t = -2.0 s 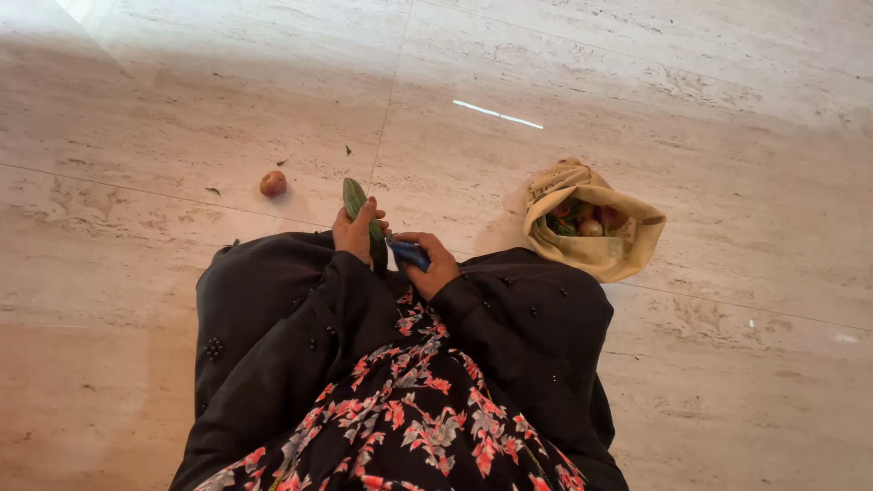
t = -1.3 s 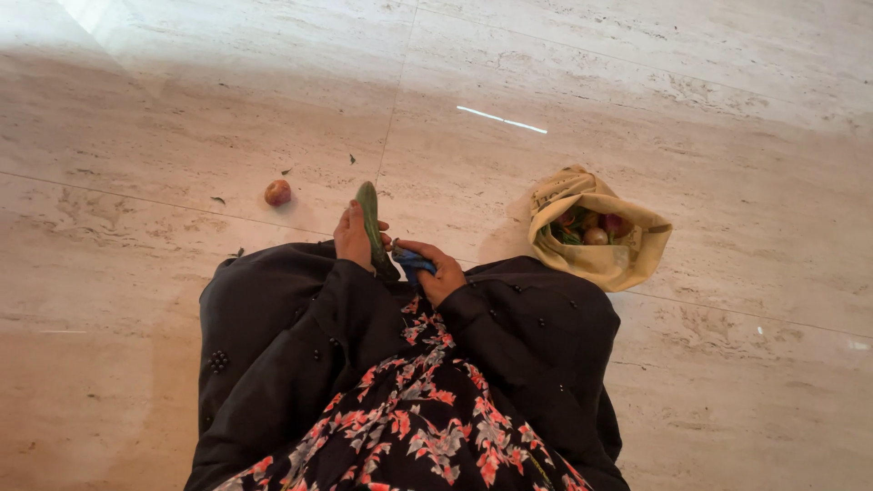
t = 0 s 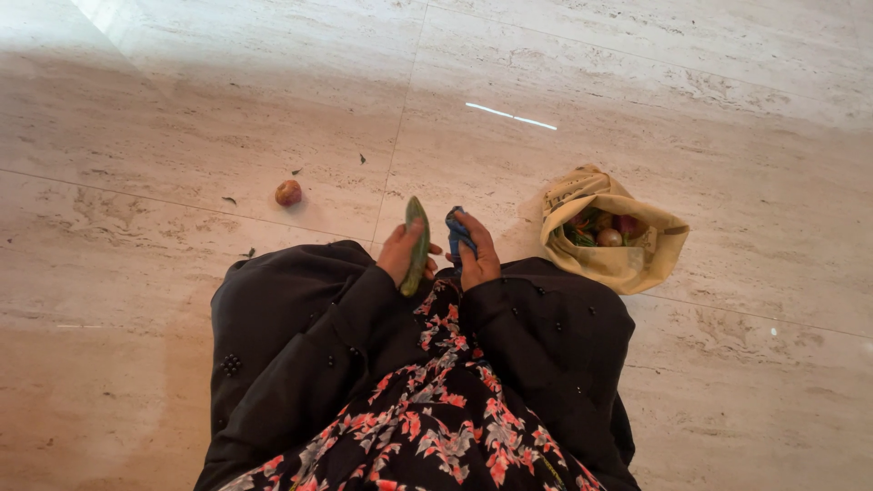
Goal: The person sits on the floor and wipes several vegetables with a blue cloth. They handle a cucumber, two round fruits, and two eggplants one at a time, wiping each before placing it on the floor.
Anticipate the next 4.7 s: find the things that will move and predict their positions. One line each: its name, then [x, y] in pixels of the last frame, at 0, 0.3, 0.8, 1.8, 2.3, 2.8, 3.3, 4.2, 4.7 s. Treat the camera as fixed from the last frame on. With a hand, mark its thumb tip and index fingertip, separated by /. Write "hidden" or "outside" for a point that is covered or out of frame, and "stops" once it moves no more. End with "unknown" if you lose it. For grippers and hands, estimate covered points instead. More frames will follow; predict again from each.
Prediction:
green cucumber: [417, 245] [435, 270] [418, 239] [411, 239] [402, 227] [435, 262] [407, 234] [453, 283] [425, 240]
blue cloth: [458, 235] [455, 238] [440, 248] [440, 252] [434, 264] [472, 230] [434, 258] [470, 242] [453, 259]
left hand: [414, 224]/[424, 230] [451, 254]/[451, 254] [412, 219]/[408, 217] [417, 216]/[420, 220] [406, 212]/[402, 207] [433, 233]/[442, 234] [408, 224]/[410, 218] [459, 270]/[453, 249] [427, 235]/[419, 221]
right hand: [464, 245]/[460, 219] [455, 245]/[449, 222] [428, 261]/[435, 233] [438, 259]/[433, 236] [421, 279]/[423, 250] [472, 228]/[474, 208] [428, 264]/[425, 244] [463, 250]/[466, 230] [442, 271]/[447, 249]

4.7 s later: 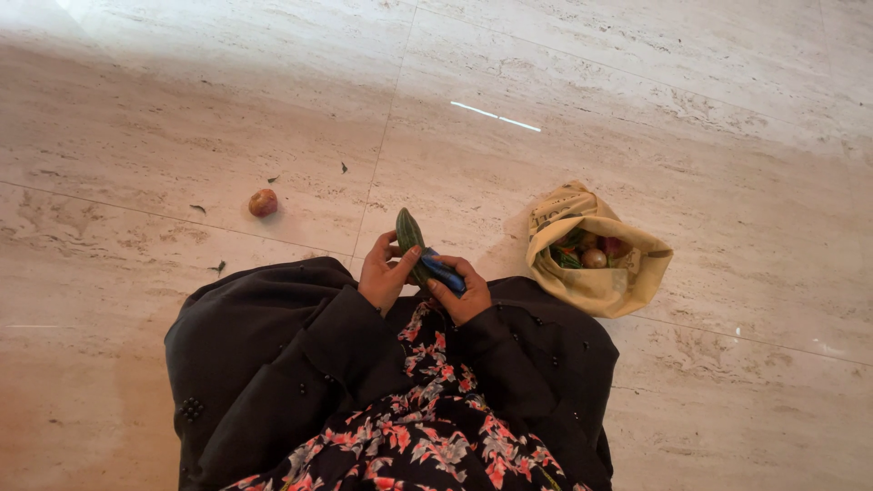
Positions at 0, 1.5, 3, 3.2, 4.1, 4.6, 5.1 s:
green cucumber: [413, 252] [409, 248] [421, 169] stops
blue cloth: [442, 271] [440, 268] [453, 207] [471, 233] hidden hidden hidden
tan cloth bag: [596, 251] [596, 251] [596, 251] [596, 251] [596, 251] [592, 233] [567, 228]
left hand: [416, 248]/[407, 232] [402, 243]/[397, 230] [438, 264]/[421, 233] [443, 267]/[429, 238] [444, 278]/[437, 252] [445, 281]/[438, 255] [449, 291]/[443, 262]
right hand: [431, 284]/[435, 262] [433, 282]/[438, 265] [441, 207]/[459, 208] [458, 230]/[478, 235] [593, 249]/[601, 239] [586, 247]/[602, 235] [557, 223]/[580, 203]

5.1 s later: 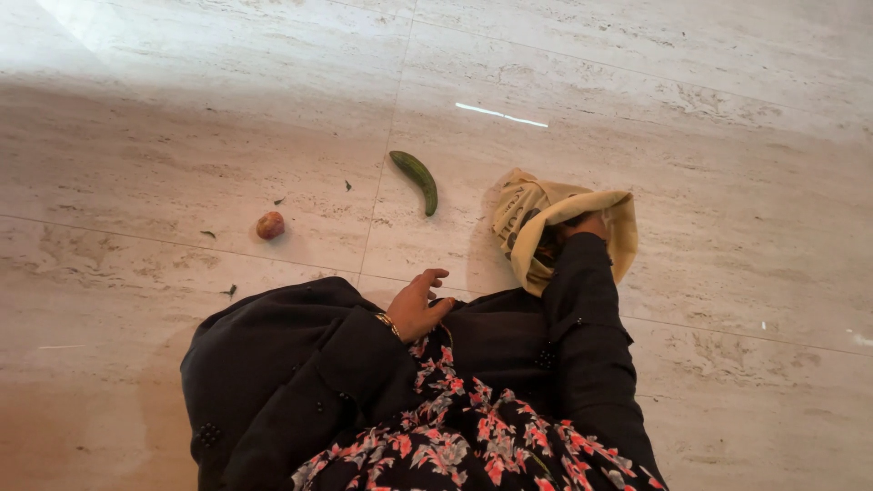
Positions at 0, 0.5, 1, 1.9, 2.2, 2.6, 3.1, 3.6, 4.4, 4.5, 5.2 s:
blue cloth: hidden hidden [582, 222] hidden hidden hidden hidden [571, 239] [477, 267] [477, 261] [457, 272]
round pinkish fruit: hidden hidden hidden hidden hidden hidden hidden [575, 222] [422, 264] [435, 279] [434, 284]
left hand: [451, 301]/[443, 272] [448, 305]/[438, 279] [447, 303]/[438, 282] [452, 306]/[446, 284] [455, 309]/[447, 286] [453, 309]/[446, 287] [452, 309]/[445, 288] [451, 310]/[445, 289] [432, 270]/[425, 257] [444, 285]/[435, 265] [448, 291]/[438, 267]
right hand: [559, 223]/[580, 202] [543, 223]/[572, 193] [565, 224]/[594, 202] [540, 219]/[563, 212] [534, 219]/[559, 212] [549, 207]/[580, 200] [524, 220]/[550, 203] [556, 223]/[579, 200] [472, 254]/[479, 238] [474, 250]/[479, 235] [465, 265]/[455, 242]

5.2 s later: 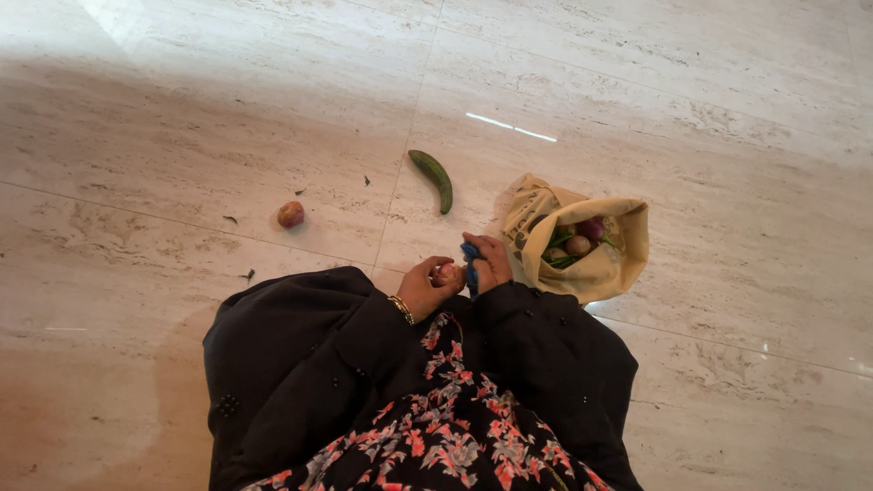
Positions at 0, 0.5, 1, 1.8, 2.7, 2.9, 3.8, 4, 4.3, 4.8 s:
blue cloth: [471, 266] [463, 262] [461, 259] [460, 259] [458, 257] [465, 257] [458, 260] stops
round pinkish fruit: [447, 276] [435, 257] [436, 265] [431, 262] [434, 257] [440, 255] [435, 258] stops
left hand: [461, 283]/[452, 260] [447, 265]/[433, 243] [442, 264]/[433, 250] [445, 262]/[428, 248] [443, 266]/[434, 239] [445, 264]/[433, 239] [423, 244]/[438, 244] [427, 244]/[433, 250] [420, 241]/[431, 249] [418, 241]/[429, 249]
right hand: [479, 260]/[470, 237] [462, 264]/[460, 244] [459, 272]/[460, 250] [465, 275]/[455, 247] [470, 274]/[457, 245] [467, 269]/[459, 242] [467, 276]/[451, 244] stops

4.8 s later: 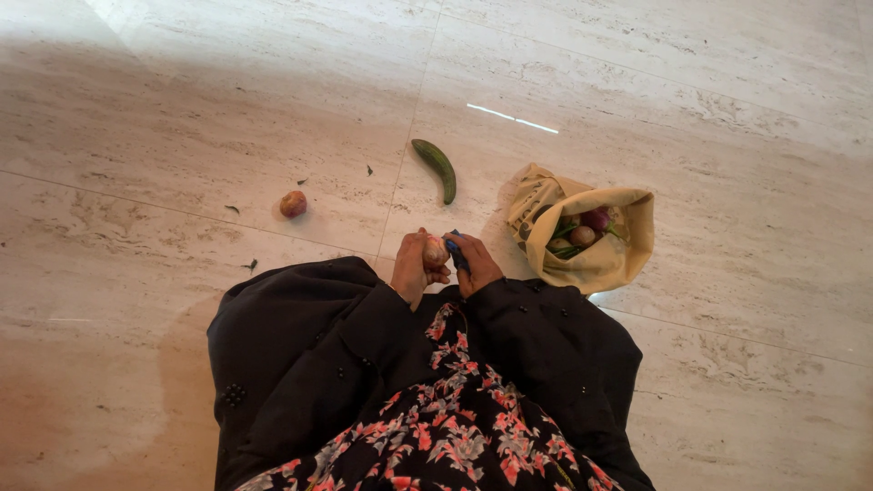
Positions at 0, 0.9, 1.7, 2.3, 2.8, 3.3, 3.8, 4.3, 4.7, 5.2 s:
left hand: [420, 230]/[432, 239] [438, 234]/[439, 235] [424, 232]/[435, 237] [435, 235]/[435, 229] [441, 237]/[437, 226] [452, 250]/[436, 231] [445, 243]/[436, 233] stops

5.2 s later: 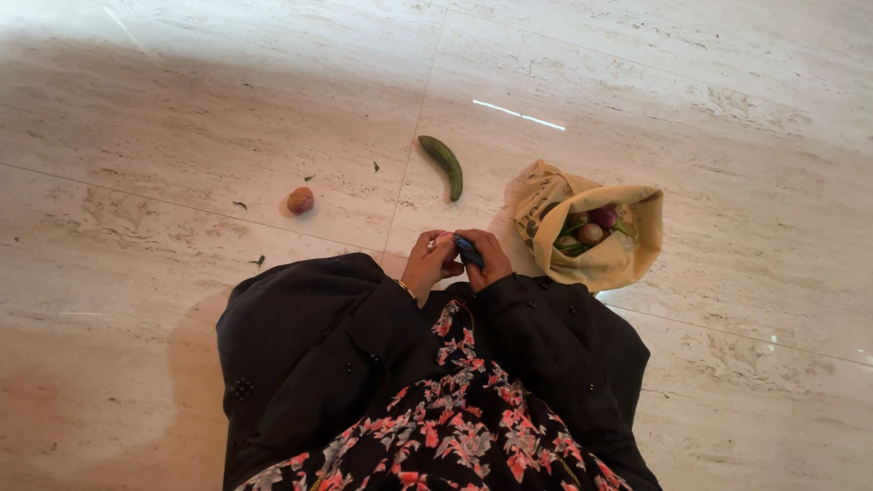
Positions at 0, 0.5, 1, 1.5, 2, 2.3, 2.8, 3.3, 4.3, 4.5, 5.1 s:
green cucumber: [447, 164] [447, 164] [447, 164] [447, 164] [447, 164] [447, 164] [447, 164] [447, 164] [449, 159] [449, 153] [423, 169]
blue cloth: [468, 250] [466, 252] [470, 251] [468, 252] [467, 252] [465, 250] [465, 250] [462, 254] [448, 271] [450, 267] [462, 247]
round pinkish fruit: [446, 247] [446, 250] [444, 245] [351, 170] [279, 165] [298, 171] [321, 183] [319, 188] [317, 197] stops
left hand: [450, 241]/[447, 234] [445, 233]/[451, 236] [450, 237]/[446, 232] [373, 176]/[345, 151] [299, 164]/[267, 152] [316, 174]/[290, 156] [342, 192]/[320, 166] [348, 186]/[320, 159] [460, 200]/[452, 171] [467, 185]/[440, 161] [430, 168]/[430, 183]
right hand: [471, 259]/[462, 233] [471, 261]/[461, 234] [471, 258]/[463, 232] [474, 261]/[460, 235] [475, 260]/[461, 236] [473, 261]/[459, 236] [472, 259]/[458, 234] [469, 267]/[455, 242] [467, 285]/[445, 264] [463, 288]/[448, 263] [470, 261]/[456, 235]

